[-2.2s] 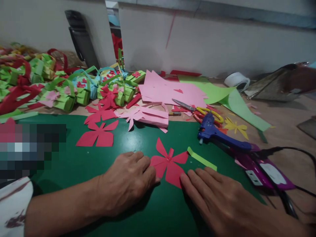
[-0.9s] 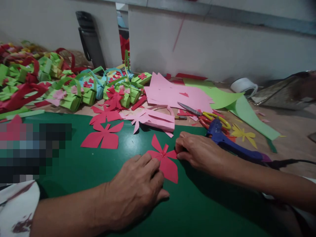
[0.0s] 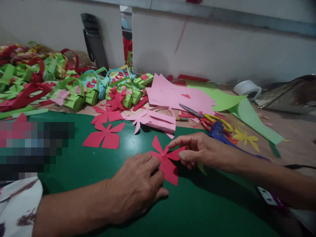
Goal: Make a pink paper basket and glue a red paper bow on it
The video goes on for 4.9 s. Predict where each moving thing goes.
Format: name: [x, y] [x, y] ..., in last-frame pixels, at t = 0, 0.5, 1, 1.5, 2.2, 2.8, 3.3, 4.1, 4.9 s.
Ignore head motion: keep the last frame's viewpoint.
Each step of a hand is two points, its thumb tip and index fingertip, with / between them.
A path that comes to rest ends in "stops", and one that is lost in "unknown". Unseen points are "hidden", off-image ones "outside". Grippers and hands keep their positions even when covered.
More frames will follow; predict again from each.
left hand: [168, 191]/[158, 184] [165, 188]/[158, 183] [164, 186]/[158, 184] [163, 170]/[163, 172] [165, 154]/[164, 163] [164, 157]/[162, 165] [159, 170]/[162, 177] [160, 172]/[160, 180] [162, 170]/[160, 179]
right hand: [174, 156]/[167, 150] [168, 151]/[171, 154] [169, 157]/[175, 157] [177, 157]/[176, 161] [179, 155]/[179, 162] [175, 159]/[174, 158] [178, 157]/[176, 159] [176, 155]/[177, 157] [175, 154]/[175, 156]

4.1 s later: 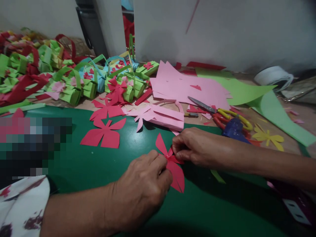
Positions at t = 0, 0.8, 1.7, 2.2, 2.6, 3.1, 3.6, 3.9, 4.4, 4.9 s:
left hand: [165, 177]/[164, 185] [167, 176]/[164, 185] [164, 170]/[166, 174] [164, 171]/[169, 172] [162, 173]/[173, 168] [171, 170]/[170, 172] [176, 170]/[171, 172] [175, 169]/[172, 172] [174, 168]/[170, 171] [166, 166]/[168, 169]
right hand: [184, 157]/[185, 160] [183, 156]/[183, 159] [183, 157]/[183, 160] [184, 156]/[182, 159] [183, 156]/[182, 159] [183, 156]/[182, 160] [184, 156]/[180, 158] [190, 149]/[187, 153] [191, 168]/[176, 163] [182, 168]/[179, 169]

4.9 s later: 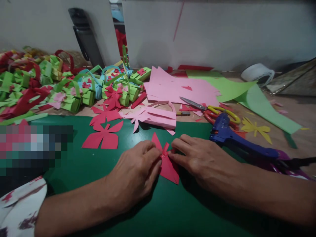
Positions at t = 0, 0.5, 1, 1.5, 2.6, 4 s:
left hand: [160, 160]/[163, 163] [154, 165]/[156, 171] [154, 168]/[156, 171] [155, 170]/[158, 170] [157, 168]/[158, 171] [172, 184]/[164, 179]
right hand: [177, 162]/[174, 163] [176, 158]/[173, 162] [175, 160]/[172, 162] [174, 154]/[171, 160] [178, 146]/[179, 151] [178, 157]/[179, 168]

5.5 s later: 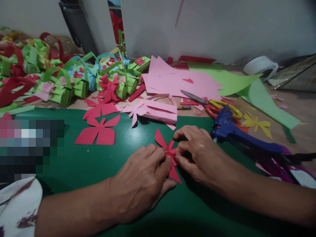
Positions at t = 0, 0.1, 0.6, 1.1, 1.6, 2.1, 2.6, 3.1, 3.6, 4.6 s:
left hand: [175, 183]/[172, 166] [175, 182]/[172, 165] [175, 184]/[173, 164] [175, 183]/[173, 163] [176, 183]/[172, 165] [177, 183]/[172, 165] [176, 184]/[171, 165] [175, 183]/[171, 165] [177, 190]/[166, 179] [176, 194]/[164, 183]
right hand: [176, 151]/[181, 162] [176, 151]/[181, 162] [176, 150]/[181, 160] [176, 151]/[180, 160] [177, 150]/[177, 154] [176, 141]/[180, 151] [173, 147]/[178, 152] [173, 147]/[178, 153] [170, 146]/[173, 154] [171, 147]/[170, 152]

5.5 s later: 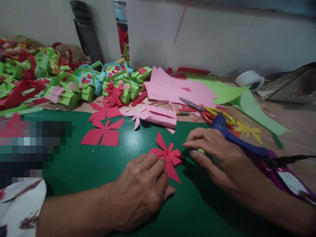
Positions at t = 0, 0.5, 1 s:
left hand: [175, 190]/[165, 183] [166, 181]/[171, 174] [149, 140]/[159, 135]
right hand: [193, 149]/[184, 151] [188, 190]/[178, 180] [188, 174]/[181, 168]

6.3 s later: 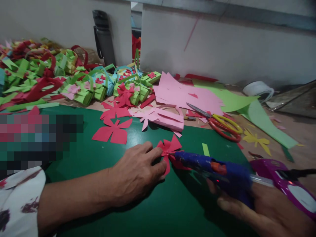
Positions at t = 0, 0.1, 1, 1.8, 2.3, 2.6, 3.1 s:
blue hot glue gun: [220, 174] [221, 172] [234, 156] stops
left hand: [166, 174]/[162, 169] [165, 175]/[162, 170] [155, 162]/[158, 167] [158, 160]/[162, 165] [156, 162]/[163, 165] [163, 170]/[163, 166] [166, 168]/[164, 174]

